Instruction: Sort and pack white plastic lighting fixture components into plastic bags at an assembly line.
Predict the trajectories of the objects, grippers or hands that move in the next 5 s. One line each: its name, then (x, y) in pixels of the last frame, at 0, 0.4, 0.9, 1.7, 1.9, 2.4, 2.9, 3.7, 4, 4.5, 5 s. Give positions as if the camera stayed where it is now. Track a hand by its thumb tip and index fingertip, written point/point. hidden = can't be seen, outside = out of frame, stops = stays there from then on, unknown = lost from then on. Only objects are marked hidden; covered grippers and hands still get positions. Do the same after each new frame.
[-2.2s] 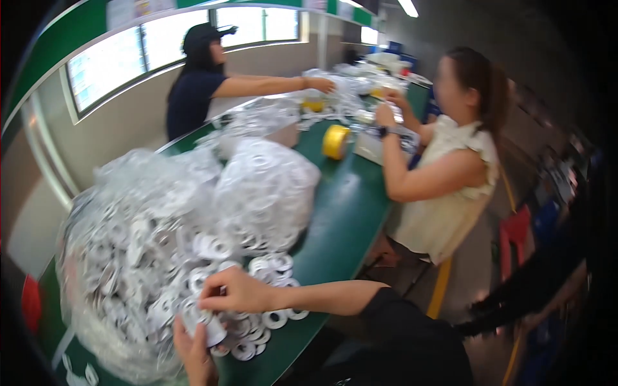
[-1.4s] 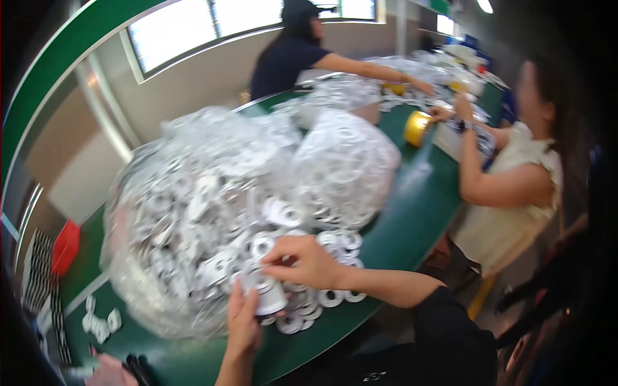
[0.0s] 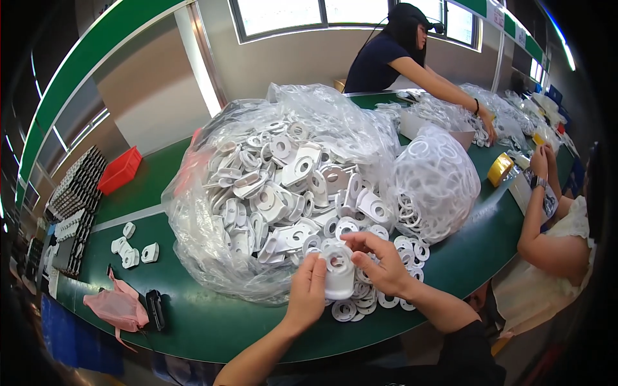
white plastic plate with hole: (337, 271) (344, 275) (346, 285) (347, 266) (342, 261) (137, 235) (135, 213) stops
white plastic plate with hole: hidden hidden hidden hidden hidden hidden hidden (316, 261) (334, 274) (326, 270) (321, 267)
flat white plastic ring: hidden hidden hidden hidden hidden hidden hidden (355, 246) (339, 259) (326, 266) (319, 257)
thin translucent gasket ring: (336, 260) (343, 272) (342, 283) (346, 262) (338, 254) hidden hidden hidden hidden hidden hidden
left hand: (327, 262)/(330, 265) (335, 269)/(339, 273) (334, 270)/(328, 282) (346, 280)/(336, 274) (341, 273)/(332, 268) (130, 235)/(133, 236) (270, 243)/(258, 227) (323, 272)/(326, 255) (326, 272)/(342, 261) (338, 278)/(326, 258) (314, 259)/(323, 253)
right hand: (350, 256)/(345, 245) (350, 255)/(344, 254) (344, 267)/(341, 266) (343, 270)/(356, 254) (353, 261)/(352, 244) (359, 247)/(354, 236) (354, 267)/(353, 247) (359, 259)/(364, 255) (352, 272)/(355, 269) (343, 285)/(342, 278) (393, 213)/(396, 209)

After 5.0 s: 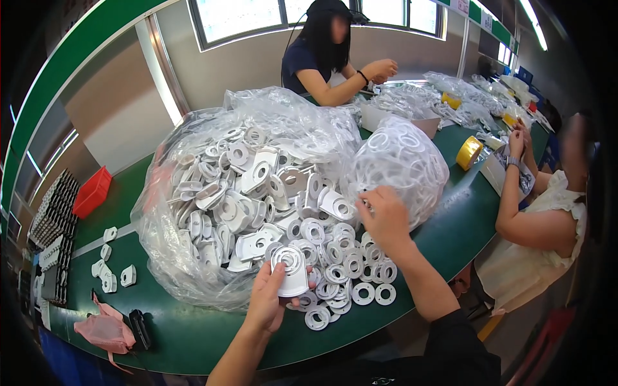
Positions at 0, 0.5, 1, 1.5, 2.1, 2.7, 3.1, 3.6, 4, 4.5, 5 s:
white plastic plate with hole: (290, 270) (300, 268) (301, 268) (302, 271) (311, 279) (320, 274) (325, 273) (335, 278) (331, 251) (303, 251) (102, 258)
flat white plastic ring: (287, 261) (297, 258) (301, 260) (303, 262) (316, 273) (321, 270) (323, 268) (327, 256) (330, 246) hidden hidden
thin translucent gasket ring: (367, 206) (356, 189) (302, 259) (303, 261) (317, 272) (321, 270) (323, 268) (327, 256) (330, 246) hidden hidden
left hand: (281, 264)/(290, 256) (300, 274)/(300, 253) (302, 281)/(302, 256) (301, 273)/(307, 258) (319, 287)/(313, 264) (312, 272)/(312, 271) (322, 274)/(322, 273) (319, 268)/(313, 274) (331, 273)/(318, 260) (294, 266)/(288, 262) (126, 262)/(113, 268)
right hand: (358, 209)/(361, 205) (370, 195)/(369, 189) (332, 269)/(316, 266) (333, 272)/(320, 267) (318, 263)/(311, 258) (325, 259)/(321, 256) (329, 253)/(326, 256) (331, 262)/(329, 263) (343, 234)/(340, 234) (343, 229)/(335, 223) (334, 242)/(328, 239)

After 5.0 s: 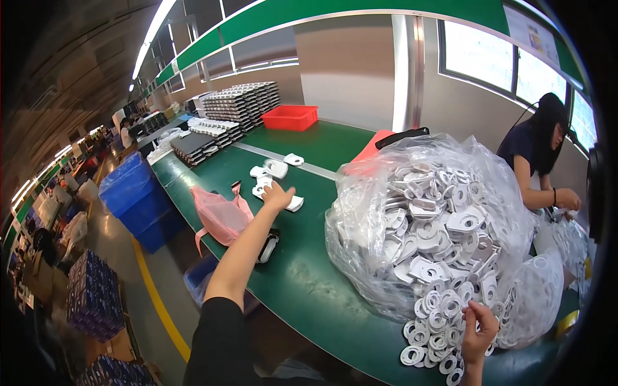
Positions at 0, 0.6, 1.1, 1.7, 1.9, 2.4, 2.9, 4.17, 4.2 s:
white plastic plate with hole: hidden hidden hidden (413, 263) (404, 281) (414, 318) (421, 314) (431, 325) (430, 325)
white plastic plate with hole: (295, 204) (287, 175) stops
flat white plastic ring: hidden hidden hidden (458, 303) (462, 305) (430, 308) (435, 304) (443, 317) (442, 317)
thin translucent gasket ring: hidden hidden hidden hidden hidden hidden (504, 299) (444, 316) (443, 316)
left hand: (296, 190)/(277, 183) (284, 192)/(273, 176) (400, 241)/(411, 224) (419, 262)/(417, 258) (425, 267)/(425, 274) (431, 303)/(435, 304) (433, 307)/(438, 298) (435, 327)/(443, 312) (434, 326)/(442, 311)
right hand: (471, 312)/(471, 306) (472, 310)/(471, 305) (477, 310)/(480, 301) (448, 314)/(466, 297) (451, 317)/(473, 299) (480, 309)/(487, 301) (512, 306)/(514, 302) (452, 316)/(454, 310) (451, 317)/(453, 309)

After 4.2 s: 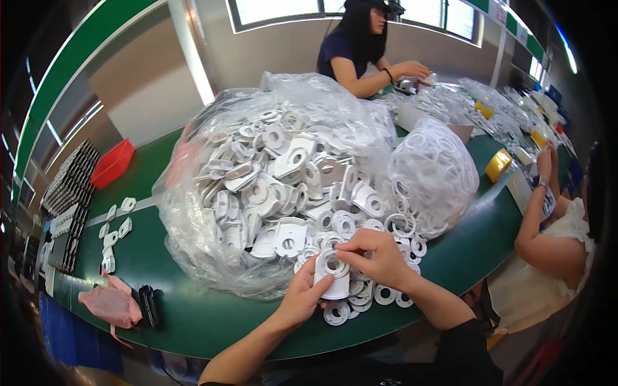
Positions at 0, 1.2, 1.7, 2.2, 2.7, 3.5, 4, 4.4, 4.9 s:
white plastic plate with hole: (332, 274) (334, 282) (339, 281) (336, 287) (335, 270) (104, 264) stops
white plastic plate with hole: (291, 237) (291, 237) (291, 237) (291, 237) (291, 237) (291, 237) (291, 237) (291, 232) (328, 283)
flat white plastic ring: (334, 263) hidden (354, 259) (353, 252) (353, 245) hidden hidden hidden hidden
flat white plastic ring: hidden hidden hidden hidden hidden hidden hidden (331, 252) (330, 271)
thin translucent gasket ring: (334, 262) hidden (354, 259) (353, 252) (353, 245) hidden hidden hidden hidden
left hand: (332, 277)/(332, 256) (342, 270)/(336, 271) (343, 264)/(347, 258) (342, 265)/(336, 271) (347, 271)/(331, 237) (193, 225)/(185, 206) (174, 222)/(161, 207) (283, 257)/(285, 242) (311, 265)/(329, 256)
right hand: (343, 258)/(340, 250) (354, 260)/(350, 258) (361, 245)/(354, 242) (355, 255)/(348, 255) (370, 236)/(367, 238) (357, 248)/(351, 244) (356, 245)/(351, 235) (339, 258)/(332, 240) (338, 268)/(331, 257)

